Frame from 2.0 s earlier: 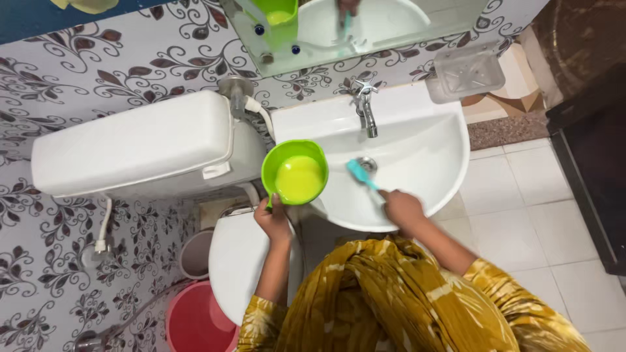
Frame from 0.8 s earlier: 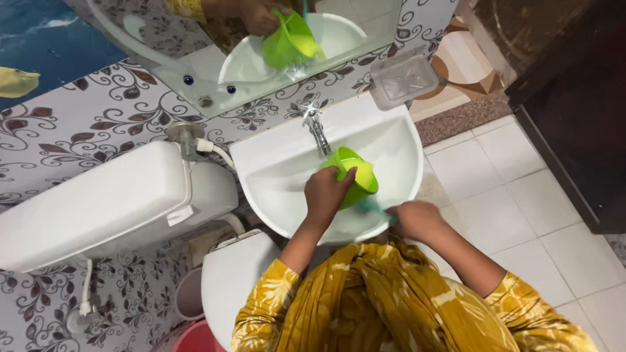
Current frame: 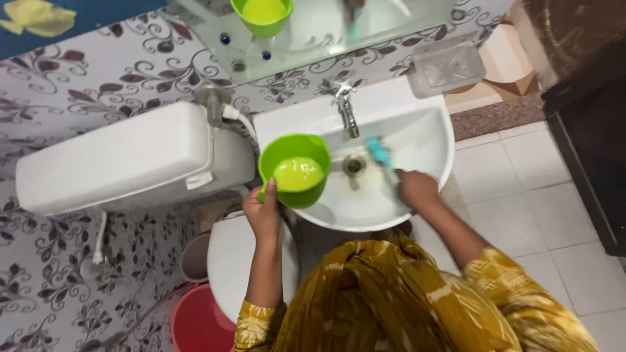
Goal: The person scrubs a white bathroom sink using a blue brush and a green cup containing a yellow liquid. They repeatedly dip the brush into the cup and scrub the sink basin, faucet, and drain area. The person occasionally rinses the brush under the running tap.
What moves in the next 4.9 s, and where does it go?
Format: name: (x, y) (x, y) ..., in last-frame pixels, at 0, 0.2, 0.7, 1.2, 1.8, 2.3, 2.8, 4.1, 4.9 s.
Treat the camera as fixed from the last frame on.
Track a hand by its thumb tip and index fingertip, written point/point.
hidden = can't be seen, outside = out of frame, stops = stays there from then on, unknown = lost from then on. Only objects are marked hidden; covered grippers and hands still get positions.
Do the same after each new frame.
green plastic cup: (294, 169) (274, 173) (273, 184) (278, 188) (279, 184) stops
blue scrub brush: (387, 166) (336, 201) (318, 193) (337, 179) (345, 177) (353, 180) (358, 195) (368, 202) (377, 180)
left hand: (272, 184)/(279, 189) (253, 191)/(262, 196) (252, 208)/(260, 220) (253, 212)/(262, 216) (255, 211)/(265, 222) (258, 206)/(268, 213) (257, 205)/(267, 213) (256, 205)/(265, 215) (258, 204)/(267, 208)
right hand: (403, 186)/(397, 176) (361, 217)/(353, 204) (334, 210)/(331, 196) (354, 196)/(349, 182) (364, 196)/(355, 184) (367, 204)/(362, 190) (385, 225)/(372, 200) (376, 219)/(372, 210) (381, 199)/(380, 187)

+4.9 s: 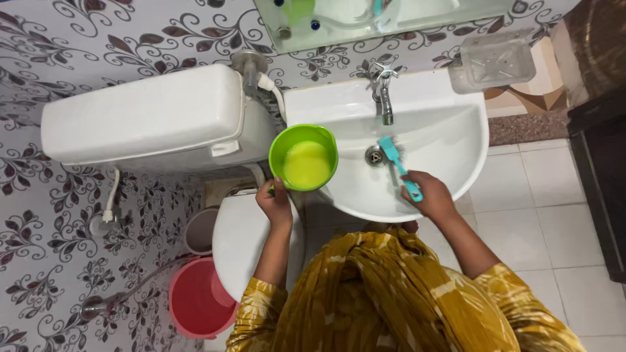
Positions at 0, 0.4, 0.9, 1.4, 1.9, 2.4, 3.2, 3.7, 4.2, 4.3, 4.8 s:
blue scrub brush: (400, 168) (398, 173) (435, 159) (432, 158) (420, 157) (417, 162) (404, 203) (403, 193) (415, 188) (429, 169) (423, 168)
right hand: (402, 189)/(403, 176) (399, 195)/(399, 181) (426, 190)/(429, 177) (428, 188)/(431, 174) (410, 184)/(413, 173) (411, 186)/(413, 174) (414, 228)/(408, 211) (405, 215)/(405, 201) (414, 210)/(418, 196) (427, 192)/(431, 182) (419, 189)/(423, 178)

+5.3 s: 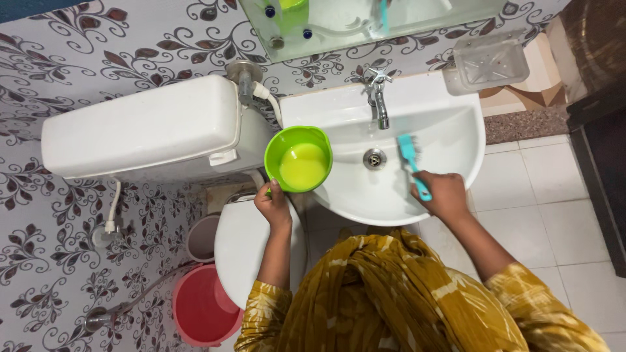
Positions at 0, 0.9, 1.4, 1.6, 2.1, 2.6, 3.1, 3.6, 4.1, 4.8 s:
blue scrub brush: (414, 167) (399, 165) (381, 165) (365, 166) (347, 172) (370, 183) (383, 186) (401, 190) (417, 179) (390, 177)
right hand: (408, 189)/(411, 177) (387, 192)/(393, 181) (377, 177)/(383, 169) (362, 179)/(367, 168) (350, 193)/(349, 177) (372, 207)/(369, 189) (386, 209)/(383, 193) (407, 203)/(404, 191) (425, 193)/(425, 185) (397, 208)/(398, 192)

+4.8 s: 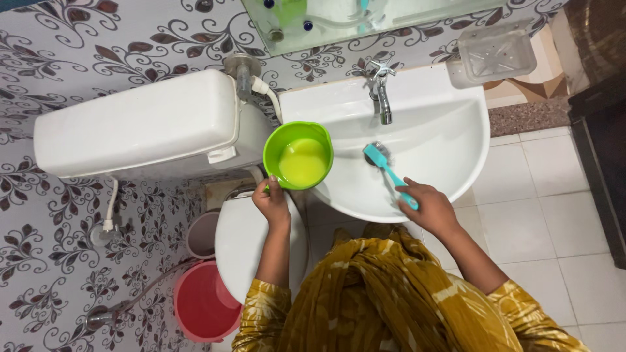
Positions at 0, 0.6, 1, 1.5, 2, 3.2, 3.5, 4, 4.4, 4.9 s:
green plastic cup: (298, 155) (289, 150) (287, 149) (295, 157) stops
blue scrub brush: (390, 174) (396, 174) (390, 170) (382, 161) (393, 159) (379, 164) (398, 171) (390, 169) (388, 178) (391, 168)
right hand: (398, 205)/(398, 188) (375, 276)/(353, 270) (408, 201)/(401, 176) (397, 186)/(391, 168) (402, 185)/(397, 169) (395, 187)/(393, 179) (409, 190)/(406, 183) (402, 188)/(399, 177) (401, 202)/(390, 191) (400, 190)/(396, 173)

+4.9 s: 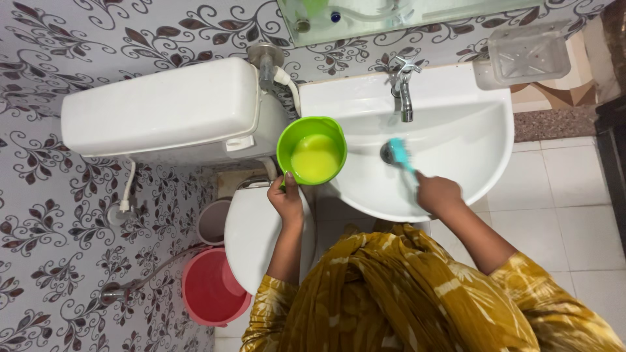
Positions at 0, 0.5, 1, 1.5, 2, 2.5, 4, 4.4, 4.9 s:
blue scrub brush: (409, 167) (416, 166) (400, 159) (379, 161) (353, 170) (403, 183) (410, 202) (410, 201) (441, 184)
right hand: (417, 190)/(413, 173) (427, 196)/(419, 172) (411, 184)/(409, 166) (386, 186)/(387, 167) (371, 191)/(366, 172) (419, 202)/(414, 188) (445, 226)/(431, 209) (446, 225)/(430, 210) (467, 203)/(449, 190)

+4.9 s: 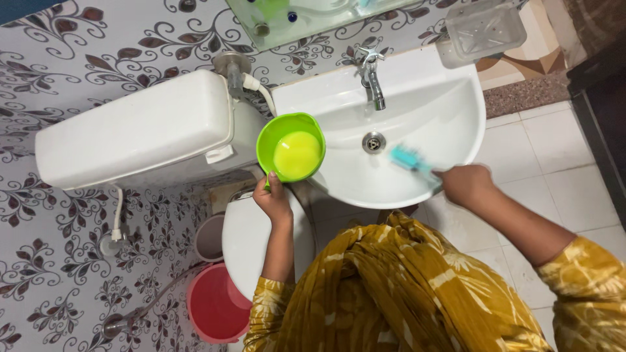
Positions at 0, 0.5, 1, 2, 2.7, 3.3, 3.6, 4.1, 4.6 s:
blue scrub brush: (424, 167) (389, 187) (413, 171) (416, 144) (407, 150) (395, 169) (445, 131) (446, 138) (423, 141)
right hand: (451, 182)/(433, 172) (420, 209)/(408, 193) (422, 192)/(420, 179) (407, 173)/(412, 156) (404, 176)/(405, 163) (402, 191)/(398, 178) (437, 160)/(438, 149) (443, 160)/(443, 151) (421, 164)/(420, 150)

